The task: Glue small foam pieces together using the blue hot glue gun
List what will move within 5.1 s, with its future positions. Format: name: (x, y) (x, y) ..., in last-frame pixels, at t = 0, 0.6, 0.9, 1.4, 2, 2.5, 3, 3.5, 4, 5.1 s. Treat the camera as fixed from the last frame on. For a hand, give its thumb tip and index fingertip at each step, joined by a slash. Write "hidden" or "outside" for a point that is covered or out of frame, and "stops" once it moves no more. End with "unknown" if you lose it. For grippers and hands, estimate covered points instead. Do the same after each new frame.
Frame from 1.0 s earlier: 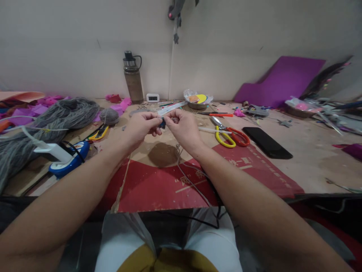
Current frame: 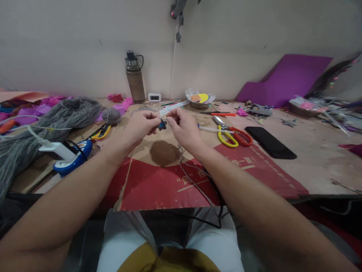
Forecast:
small blue and gray foam star with yarn string: (162, 125) (158, 120) (154, 117) (152, 114) stops
blue hot glue gun: hidden hidden (184, 126) (187, 127) (185, 99) (178, 104) (177, 105) (177, 105) (187, 102) (178, 105)
left hand: (162, 121)/(161, 123) (157, 116)/(155, 118) (153, 114)/(151, 116) (152, 110)/(149, 112) (151, 109)/(150, 111) (151, 111)/(151, 110) stops
right hand: (168, 118)/(167, 119) (167, 119)/(167, 125) (183, 116)/(185, 122) (186, 131)/(188, 131) (182, 117)/(180, 107) (178, 121)/(172, 105) (178, 122)/(171, 104) (178, 121)/(171, 103) (182, 117)/(186, 109) (176, 121)/(171, 101)

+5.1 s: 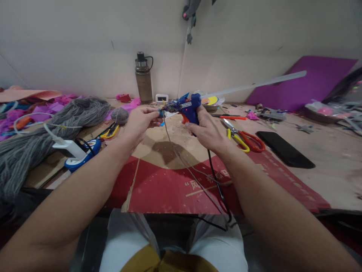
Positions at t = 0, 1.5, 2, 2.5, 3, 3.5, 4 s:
small blue and gray foam star with yarn string: (162, 114) (169, 117) (171, 117) (172, 119) (174, 118) (172, 121) (171, 120)
blue hot glue gun: (189, 107) hidden (208, 128) stops
left hand: (162, 113)/(159, 112) (168, 117)/(166, 116) (172, 117)/(167, 118) (174, 118)/(170, 117) (175, 115)/(173, 117) (174, 118)/(170, 119) (171, 117)/(170, 119)
right hand: (186, 123)/(181, 102) (176, 118)/(185, 117) (176, 121)/(179, 118) (175, 118)/(177, 125) (178, 119)/(178, 127) (175, 121)/(174, 128) (175, 119)/(177, 126)

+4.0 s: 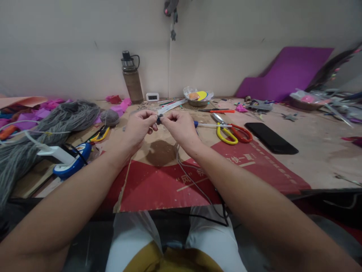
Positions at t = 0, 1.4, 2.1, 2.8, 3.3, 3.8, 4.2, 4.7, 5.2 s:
left hand: (159, 116)/(158, 118) (165, 120)/(162, 121) (162, 122)/(160, 124) (162, 122)/(159, 125) (162, 122)/(159, 125) (163, 122)/(160, 125) (163, 122)/(160, 125) (164, 121)/(160, 124) (160, 114)/(162, 118)

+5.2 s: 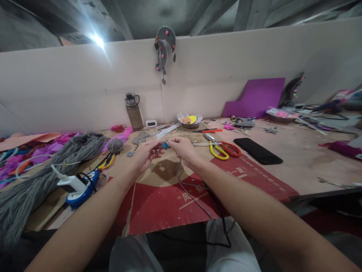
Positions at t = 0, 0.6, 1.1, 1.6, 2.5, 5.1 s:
small blue and gray foam star with yarn string: (165, 146) (164, 150) (165, 152) (164, 152) (159, 145) (150, 142)
blue hot glue gun: (190, 145) (190, 145) (190, 145) (190, 145) (190, 145) (169, 135)
left hand: (161, 140)/(163, 143) (162, 144)/(160, 150) (164, 153)/(163, 154) (162, 153)/(161, 155) (158, 148)/(157, 148) (149, 144)/(146, 144)
right hand: (167, 141)/(169, 145) (166, 147)/(167, 150) (166, 150)/(167, 152) (165, 148)/(165, 146) (163, 150)/(159, 149) (169, 146)/(168, 138)

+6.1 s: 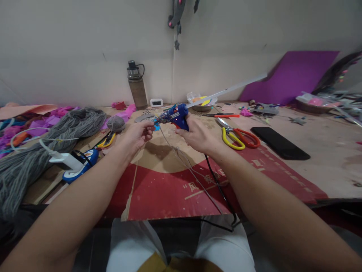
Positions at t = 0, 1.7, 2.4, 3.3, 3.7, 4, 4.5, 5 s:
small blue and gray foam star with yarn string: (154, 122) (154, 122) (158, 122) (170, 125) (168, 125) (166, 125) (169, 124) (172, 125)
blue hot glue gun: (178, 116) (181, 115) (196, 130) (205, 131) stops
left hand: (153, 125)/(151, 125) (152, 125)/(150, 125) (156, 124)/(154, 125) (170, 128)/(168, 128) (168, 128)/(165, 131) (166, 128)/(163, 130) (169, 128)/(167, 129) (171, 129)/(171, 132)
right hand: (177, 129)/(175, 121) (179, 129)/(178, 122) (198, 123)/(204, 126) (173, 126)/(175, 128) (174, 126)/(175, 123) (171, 129)/(172, 131) (170, 128)/(176, 132) (171, 130)/(178, 133)

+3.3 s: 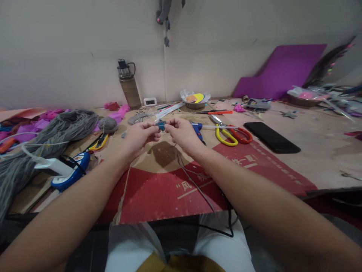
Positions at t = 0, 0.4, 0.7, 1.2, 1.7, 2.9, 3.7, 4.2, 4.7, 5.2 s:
small blue and gray foam star with yarn string: (161, 125) (160, 125) (158, 125) (161, 124) (163, 125) (159, 127) (143, 117) (134, 113) (133, 114) (140, 115)
blue hot glue gun: (197, 129) (197, 129) (197, 129) (197, 129) (197, 129) (197, 129) (197, 129) (187, 128) (180, 122) (168, 110)
left hand: (161, 128)/(159, 128) (159, 128)/(157, 131) (158, 128)/(155, 130) (161, 128)/(159, 130) (163, 129)/(162, 132) (159, 132)/(158, 135) (144, 120)/(143, 123) (135, 115)/(136, 119) (135, 117)/(135, 121) (141, 118)/(139, 121)
right hand: (165, 126)/(167, 128) (166, 126)/(166, 123) (163, 129)/(163, 131) (162, 128)/(168, 132) (163, 130)/(170, 133) (165, 129)/(166, 131) (152, 147)/(149, 152) (188, 133)/(191, 131) unknown

